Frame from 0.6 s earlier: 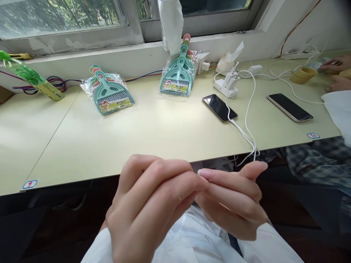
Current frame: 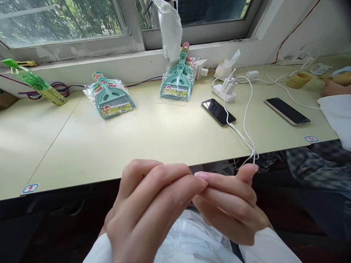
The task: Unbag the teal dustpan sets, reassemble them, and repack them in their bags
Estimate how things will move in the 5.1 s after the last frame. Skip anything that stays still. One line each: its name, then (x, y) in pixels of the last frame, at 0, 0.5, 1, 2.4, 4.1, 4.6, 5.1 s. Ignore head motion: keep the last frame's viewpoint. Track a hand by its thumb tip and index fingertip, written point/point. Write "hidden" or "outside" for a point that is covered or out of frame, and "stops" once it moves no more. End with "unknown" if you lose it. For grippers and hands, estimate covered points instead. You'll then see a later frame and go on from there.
left hand: (186, 191)/(199, 183) (188, 184)/(202, 174) (192, 175)/(202, 174) (186, 171)/(201, 176) unknown

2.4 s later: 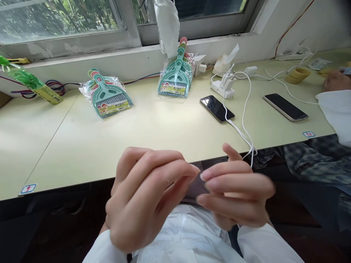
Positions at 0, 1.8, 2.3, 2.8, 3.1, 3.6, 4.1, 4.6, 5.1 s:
teal dustpan: (175, 78) (175, 78) (175, 78) (175, 78) (175, 78) (175, 78) (175, 78) (175, 78) (143, 74)
teal hand brush: (175, 75) (175, 75) (175, 75) (175, 75) (175, 75) (175, 75) (175, 75) (175, 75) (140, 69)
clear plastic bag: (174, 80) (174, 80) (174, 80) (174, 80) (174, 80) (174, 80) (174, 80) (174, 80) (143, 76)
yellow printed label card: (173, 88) (173, 88) (173, 88) (173, 88) (173, 88) (173, 88) (173, 88) (173, 88) (145, 86)

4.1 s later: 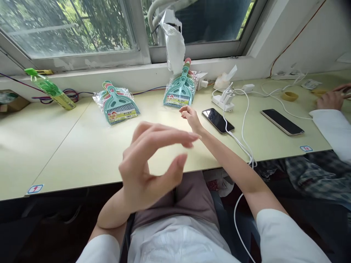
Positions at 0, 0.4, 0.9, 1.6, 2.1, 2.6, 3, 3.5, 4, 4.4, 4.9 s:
teal dustpan: (179, 92) (179, 92) (173, 95) (156, 121) (157, 122) (158, 123) (159, 127) (155, 122) stops
teal hand brush: (180, 89) (180, 89) (173, 93) (155, 119) (156, 120) (157, 121) (158, 124) (153, 120) stops
clear plastic bag: (179, 94) (179, 94) (173, 97) (151, 124) (154, 125) (157, 125) (159, 129) (154, 123) stops
yellow printed label card: (178, 101) (178, 101) (173, 104) hidden hidden (162, 130) (162, 132) (157, 125) stops
left hand: (183, 138)/(195, 135) (142, 107)/(146, 108) (153, 111)/(155, 115) (165, 114)/(178, 112) (157, 118)/(190, 122) (158, 118)/(188, 115) (178, 144)/(195, 129) (144, 167)/(164, 144) (147, 169)/(162, 143) (146, 171)/(162, 145) (149, 180)/(167, 152)
right hand: (183, 114)/(181, 112) (189, 107)/(190, 103) (191, 103)/(189, 103) (178, 118)/(176, 123) unknown

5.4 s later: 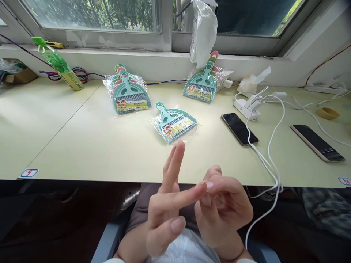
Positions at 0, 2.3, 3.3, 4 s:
teal dustpan: (175, 123) (176, 123) (179, 107) (185, 109)
teal hand brush: (173, 120) (174, 120) (178, 106) (185, 109)
clear plastic bag: (174, 124) (176, 126) (183, 109) (190, 110)
yellow printed label card: (178, 126) (179, 127) (189, 113) (197, 113)
left hand: (185, 225)/(204, 187) (165, 115)/(159, 121) (169, 108)/(166, 105) (177, 123)/(171, 120)
right hand: (201, 190)/(200, 193) outside (194, 110)/(193, 117) (197, 114)/(200, 111)

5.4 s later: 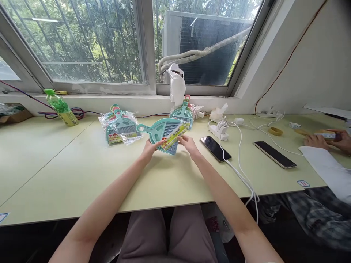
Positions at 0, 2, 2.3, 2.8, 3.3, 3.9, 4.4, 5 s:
teal dustpan: (162, 135) (164, 140) (171, 148) (169, 159) (159, 150) (154, 153) stops
teal hand brush: (163, 134) (164, 139) (173, 145) (176, 154) (193, 139) (187, 153) (187, 153) (189, 151)
yellow printed label card: (175, 136) (201, 141) stops
left hand: (166, 141)/(163, 137) (157, 134)/(157, 134) (171, 142)/(167, 136) (169, 141)/(170, 138) (151, 138)/(151, 144) (144, 138)/(147, 142) (145, 140)/(147, 142) (137, 135)/(141, 137)
right hand: (178, 135)/(177, 136) (182, 136)/(180, 134) (170, 141)/(171, 138) (171, 142)/(175, 144) (192, 130)/(191, 137) (189, 141)/(190, 143) (189, 144)/(191, 145) (206, 130)/(204, 132)

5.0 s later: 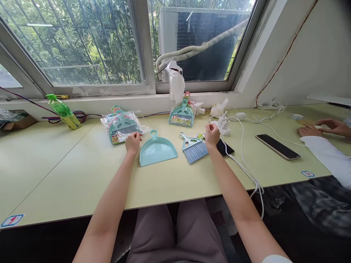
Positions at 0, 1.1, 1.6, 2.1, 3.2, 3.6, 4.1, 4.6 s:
teal dustpan: (157, 150) (157, 150) (158, 150) (168, 150) (179, 149) stops
teal hand brush: (192, 148) (192, 148) (190, 150) (193, 142) (182, 152) stops
left hand: (140, 134)/(144, 137) (135, 132)/(139, 134) (147, 137)/(146, 142) (158, 144)/(153, 151) (163, 144)/(169, 142) (162, 144)/(168, 142) (163, 146)/(169, 144) (164, 147)/(169, 145)
right hand: (208, 126)/(205, 128) (194, 131)/(196, 135) (186, 142)/(192, 142) (187, 135)/(188, 137) (173, 146)/(175, 144) (174, 145)/(175, 145) (174, 147)/(176, 146) (175, 148)/(177, 146)

